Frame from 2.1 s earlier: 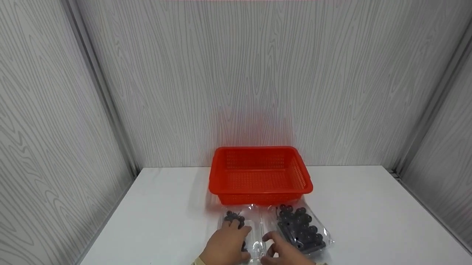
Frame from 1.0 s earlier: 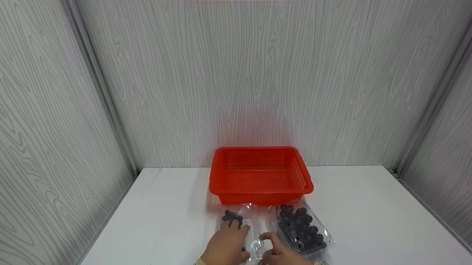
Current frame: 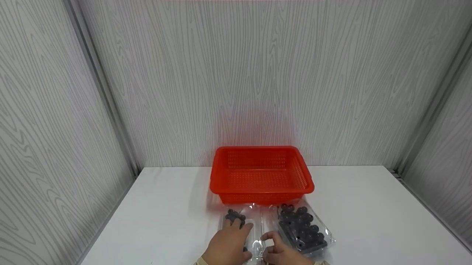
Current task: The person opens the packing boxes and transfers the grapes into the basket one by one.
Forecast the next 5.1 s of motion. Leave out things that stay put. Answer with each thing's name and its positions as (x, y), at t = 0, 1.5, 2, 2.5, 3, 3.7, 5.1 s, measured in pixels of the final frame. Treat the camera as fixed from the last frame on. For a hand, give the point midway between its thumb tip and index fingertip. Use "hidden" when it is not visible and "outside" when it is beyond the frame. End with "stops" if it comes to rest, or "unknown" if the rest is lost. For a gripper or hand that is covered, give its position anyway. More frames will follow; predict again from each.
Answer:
left hand: (248, 237) (256, 238) stops

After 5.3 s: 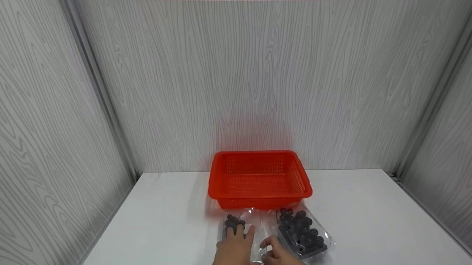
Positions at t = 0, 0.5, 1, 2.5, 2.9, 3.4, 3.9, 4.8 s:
left hand: (254, 243) (256, 243) (256, 241) (258, 240) (256, 238) (256, 238) (255, 237) (255, 230)

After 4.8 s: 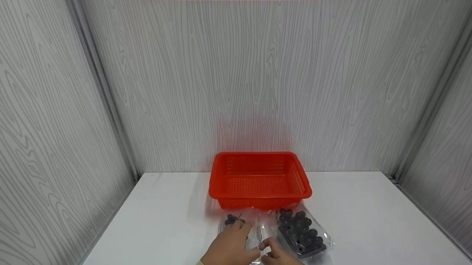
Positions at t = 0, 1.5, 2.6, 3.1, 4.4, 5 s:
left hand: (255, 230) (248, 221) (256, 231) (261, 234) (225, 208) (191, 210)

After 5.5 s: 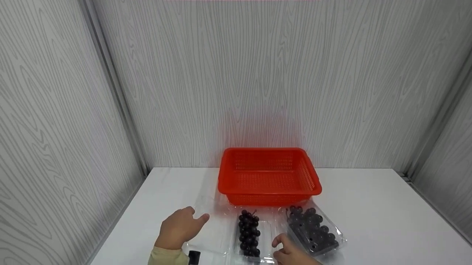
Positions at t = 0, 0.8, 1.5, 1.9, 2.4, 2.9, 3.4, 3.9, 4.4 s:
left hand: (198, 211) (198, 225) (199, 228) (203, 223) (224, 213) (234, 207) (226, 212) (231, 226) (234, 228)
right hand: (269, 247) (272, 245) (269, 246) (269, 245) (273, 236) (270, 226) (255, 224) (248, 226) (247, 232)

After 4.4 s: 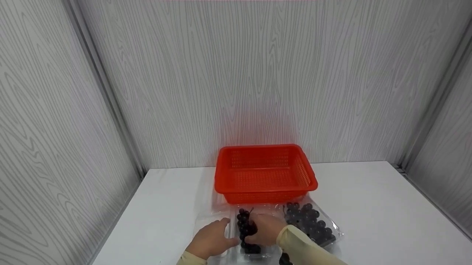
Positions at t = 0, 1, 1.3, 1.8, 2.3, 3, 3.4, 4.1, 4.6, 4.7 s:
narrow bunch of dark grapes: (248, 231) (248, 231) (248, 232) (247, 232) (247, 232) (248, 222) (249, 220) (250, 214) (258, 204) (261, 200)
right hand: (245, 230) (248, 237) (249, 237) (248, 235) (247, 233) (249, 222) (249, 220) (251, 214) (258, 206) (261, 202)

